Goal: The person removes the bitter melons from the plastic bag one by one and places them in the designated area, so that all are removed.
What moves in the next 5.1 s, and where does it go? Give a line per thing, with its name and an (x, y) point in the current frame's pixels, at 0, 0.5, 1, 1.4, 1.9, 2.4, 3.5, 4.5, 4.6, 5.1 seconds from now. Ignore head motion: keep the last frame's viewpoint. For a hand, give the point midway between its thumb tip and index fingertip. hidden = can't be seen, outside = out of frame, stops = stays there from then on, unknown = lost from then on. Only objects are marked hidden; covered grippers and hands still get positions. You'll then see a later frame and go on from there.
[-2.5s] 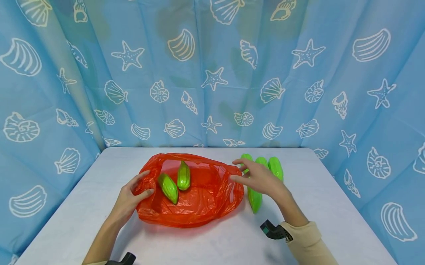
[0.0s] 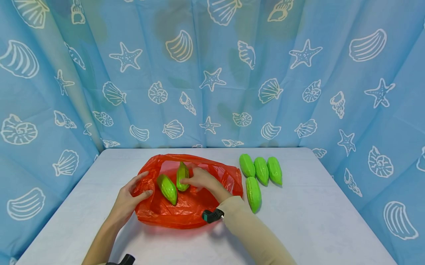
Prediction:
green bitter melon: (183, 177) (183, 176) (183, 176) (184, 176) (185, 180) (187, 182) (201, 185) (230, 178) (234, 178) (251, 178)
right hand: (188, 172) (185, 172) (187, 171) (187, 172) (188, 174) (189, 177) (202, 181) (231, 175) (235, 175) (251, 173)

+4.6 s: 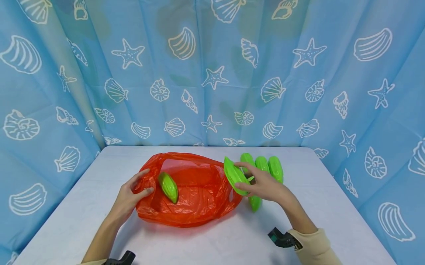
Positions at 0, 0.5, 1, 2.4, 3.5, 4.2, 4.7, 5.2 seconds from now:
green bitter melon: (236, 177) (252, 177) (265, 180) (272, 189) stops
right hand: (237, 174) (252, 172) (264, 176) (270, 184) (268, 183) (269, 184) (271, 183) (273, 181)

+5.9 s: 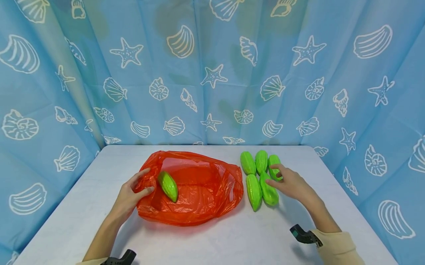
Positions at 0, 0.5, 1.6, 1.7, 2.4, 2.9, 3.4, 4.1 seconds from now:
right hand: (269, 173) (258, 167) (218, 174) (215, 175) (203, 183) (193, 182) (185, 178) (175, 173)

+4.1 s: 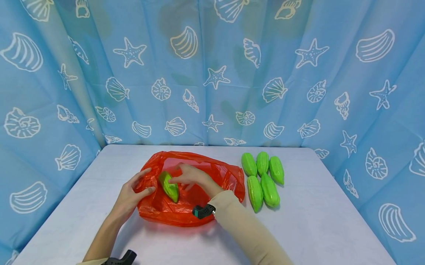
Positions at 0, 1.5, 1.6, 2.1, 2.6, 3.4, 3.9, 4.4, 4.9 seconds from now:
green bitter melon: (169, 187) (170, 187) (170, 187) (176, 188) (182, 189) (191, 187) (199, 186) (217, 186) (238, 185)
right hand: (177, 174) (172, 177) (173, 178) (179, 179) (185, 180) (194, 179) (201, 178) (219, 179) (240, 177)

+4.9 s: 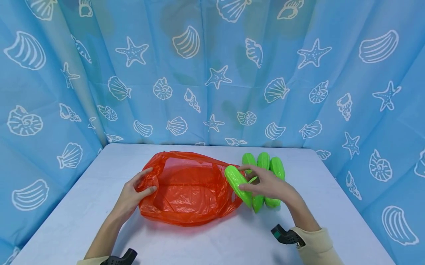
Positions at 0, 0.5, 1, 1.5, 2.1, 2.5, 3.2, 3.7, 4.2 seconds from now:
green bitter melon: (238, 185) (259, 182) (274, 183) (283, 184) (291, 189) (294, 193) (295, 198) (288, 192) hidden
right hand: (241, 177) (261, 174) (275, 175) (284, 176) (292, 180) (294, 183) (294, 186) (289, 182) unknown

